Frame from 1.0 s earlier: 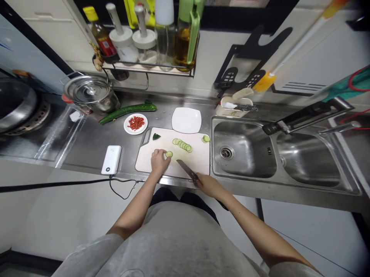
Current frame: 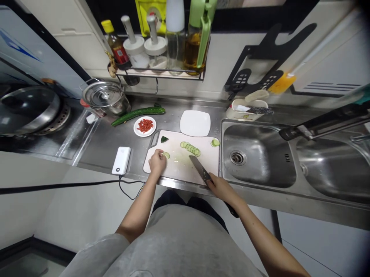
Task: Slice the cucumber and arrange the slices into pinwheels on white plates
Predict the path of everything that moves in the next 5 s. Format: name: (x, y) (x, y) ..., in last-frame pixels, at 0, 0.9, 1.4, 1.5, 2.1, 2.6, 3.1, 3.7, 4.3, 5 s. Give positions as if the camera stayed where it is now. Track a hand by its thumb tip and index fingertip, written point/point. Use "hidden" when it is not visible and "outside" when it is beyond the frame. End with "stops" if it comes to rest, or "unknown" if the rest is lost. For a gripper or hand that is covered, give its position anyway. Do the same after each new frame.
kitchen knife: (202, 172) (215, 167) (217, 168) (217, 168) (217, 169) (199, 170) (187, 168) (186, 169) (187, 171) (195, 178)
cucumber slice: (197, 152) (197, 152) (197, 152) (198, 154) (196, 153) (176, 158) stops
left hand: (163, 156)/(163, 152) (189, 155)/(189, 149) (198, 154)/(200, 150) (198, 154)/(200, 151) (195, 154)/(198, 152) (176, 156)/(179, 152) (171, 155)/(171, 154) (173, 156)/(173, 154) (172, 155)/(173, 155) (175, 158)/(176, 157)
right hand: (208, 180)/(205, 178) (217, 173)/(217, 169) (219, 175)/(219, 171) (219, 174)/(219, 170) (219, 175)/(219, 171) (203, 178)/(203, 175) (192, 177)/(191, 174) (192, 177)/(190, 173) (194, 180)/(190, 175) (204, 188)/(202, 187)

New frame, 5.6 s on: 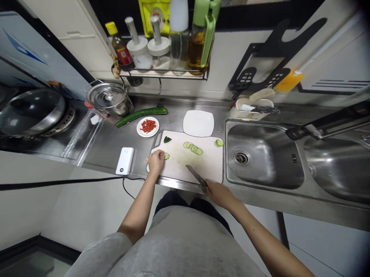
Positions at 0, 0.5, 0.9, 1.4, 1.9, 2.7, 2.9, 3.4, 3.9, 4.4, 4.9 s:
kitchen knife: (199, 178) (216, 169) (221, 172) (210, 170) (193, 170) (191, 170) (191, 170) (191, 170) (193, 174) (197, 178) (197, 177)
cucumber slice: (199, 152) (199, 152) (201, 152) (184, 159) (180, 159) (180, 159) (180, 159) (181, 158) (180, 159) (181, 159) (180, 162)
left hand: (163, 155)/(164, 154) (193, 153)/(194, 149) (199, 151)/(203, 150) (180, 156)/(183, 154) (176, 157)/(178, 155) (176, 157)/(179, 155) (176, 157)/(180, 155) (176, 157)/(179, 155) (175, 157)/(179, 156) (179, 158)/(178, 156) (176, 160)/(178, 160)
right hand: (208, 188)/(205, 187) (219, 178)/(220, 173) (223, 180)/(224, 176) (214, 178)/(215, 177) (198, 178)/(198, 177) (196, 177)/(196, 176) (196, 178)/(196, 176) (196, 178)/(195, 175) (201, 183)/(197, 179) (207, 190)/(203, 187) (207, 189)/(204, 187)

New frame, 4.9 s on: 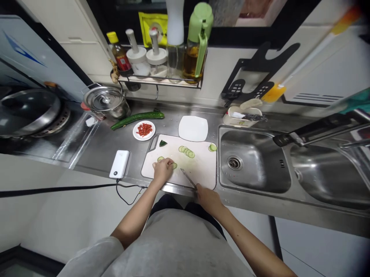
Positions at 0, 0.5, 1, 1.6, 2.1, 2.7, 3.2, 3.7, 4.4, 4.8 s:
kitchen knife: (191, 181) (191, 180) (209, 172) (208, 171) (196, 174) (184, 173) (183, 172) (183, 173) (186, 176) (190, 179)
cucumber slice: (174, 165) (161, 159) (161, 161) (161, 161) hidden hidden hidden hidden hidden hidden
cucumber slice: (191, 155) (191, 155) (191, 155) (192, 156) (174, 162) stops
left hand: (171, 164)/(172, 163) (159, 159)/(160, 157) (191, 156)/(193, 150) (191, 155)/(194, 155) (171, 159)/(174, 158) (171, 162)/(172, 159) stops
right hand: (200, 192)/(198, 191) (200, 190)/(198, 190) (211, 180)/(211, 178) (211, 178)/(210, 177) (201, 180)/(201, 178) (190, 179)/(189, 178) (189, 179)/(188, 178) (191, 180)/(187, 177) (197, 186)/(193, 182) (200, 191)/(196, 188)

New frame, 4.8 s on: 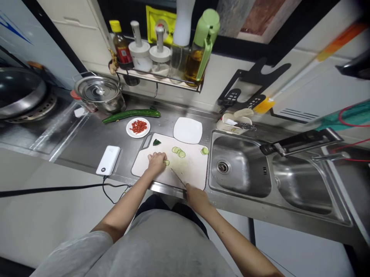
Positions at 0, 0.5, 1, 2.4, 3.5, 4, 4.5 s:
kitchen knife: (181, 180) (182, 180) (182, 180) (200, 173) (180, 173) (175, 172) (175, 171)
cucumber slice: (167, 162) (158, 164) (154, 159) (153, 159) hidden hidden hidden
cucumber slice: (182, 155) (182, 155) (182, 155) (182, 155) (166, 161) stops
left hand: (164, 162)/(166, 160) (156, 163)/(158, 161) (151, 158)/(153, 157) (183, 154)/(186, 151) (162, 157)/(166, 155) stops
right hand: (190, 192)/(186, 188) (190, 191)/(187, 189) (189, 190)/(188, 189) (203, 182)/(204, 178) (185, 182)/(185, 180) (181, 179)/(180, 178) (180, 179)/(180, 177)

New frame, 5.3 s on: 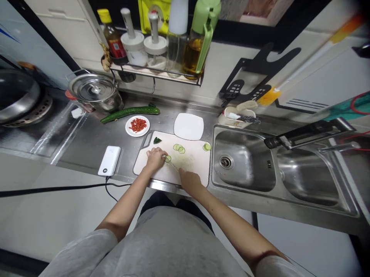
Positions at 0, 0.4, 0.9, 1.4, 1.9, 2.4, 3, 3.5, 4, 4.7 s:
kitchen knife: (177, 169) (179, 171) (184, 176) (185, 177) (185, 176) (199, 170) (193, 169) (178, 170) stops
cucumber slice: (168, 158) (168, 159) (169, 159) (155, 160) (155, 157) (155, 157) hidden hidden hidden hidden
cucumber slice: (182, 150) (182, 150) (182, 150) (182, 150) (182, 150) (182, 151) (170, 156) stops
left hand: (164, 157)/(167, 156) (164, 157)/(167, 156) (166, 158)/(167, 157) (154, 161)/(155, 159) (155, 154)/(155, 152) (182, 150)/(184, 147) (167, 154)/(169, 153) (162, 156)/(164, 154) stops
right hand: (185, 177)/(182, 174) (188, 179)/(184, 175) (193, 189)/(189, 185) (194, 186)/(190, 183) (192, 185)/(190, 182) (201, 178)/(202, 176) (197, 178)/(197, 174) (184, 178)/(184, 176) stops

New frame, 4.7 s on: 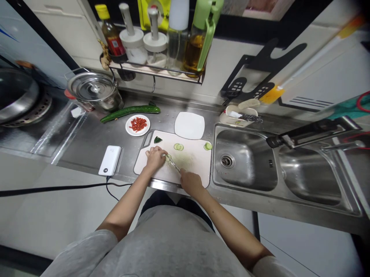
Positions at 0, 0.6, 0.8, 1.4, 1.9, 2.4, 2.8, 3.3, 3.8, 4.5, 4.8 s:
kitchen knife: (177, 168) (177, 170) (178, 171) (182, 176) (183, 176) (183, 176) (194, 172) (199, 174) (187, 172) (178, 169) (178, 169)
cucumber slice: (168, 158) (168, 158) (169, 157) (169, 158) (155, 157) (155, 157) (155, 157) (155, 157) hidden hidden hidden
cucumber slice: (180, 147) (180, 147) (180, 147) (180, 147) (180, 147) (180, 147) (180, 147) (180, 149) (169, 158) stops
left hand: (164, 156)/(167, 155) (164, 156)/(167, 155) (163, 156)/(167, 154) (164, 156)/(166, 156) (151, 155)/(153, 154) (153, 153)/(154, 151) (176, 149)/(177, 145) (178, 149)/(180, 148) (165, 156)/(167, 155) stops
right hand: (184, 177)/(182, 174) (183, 179)/(181, 175) (185, 181)/(182, 177) (190, 188)/(187, 184) (191, 187)/(188, 184) (191, 187)/(188, 184) (198, 181)/(198, 180) (203, 183)/(203, 180) (193, 180)/(192, 177) (184, 178)/(182, 175) (184, 178)/(182, 174)

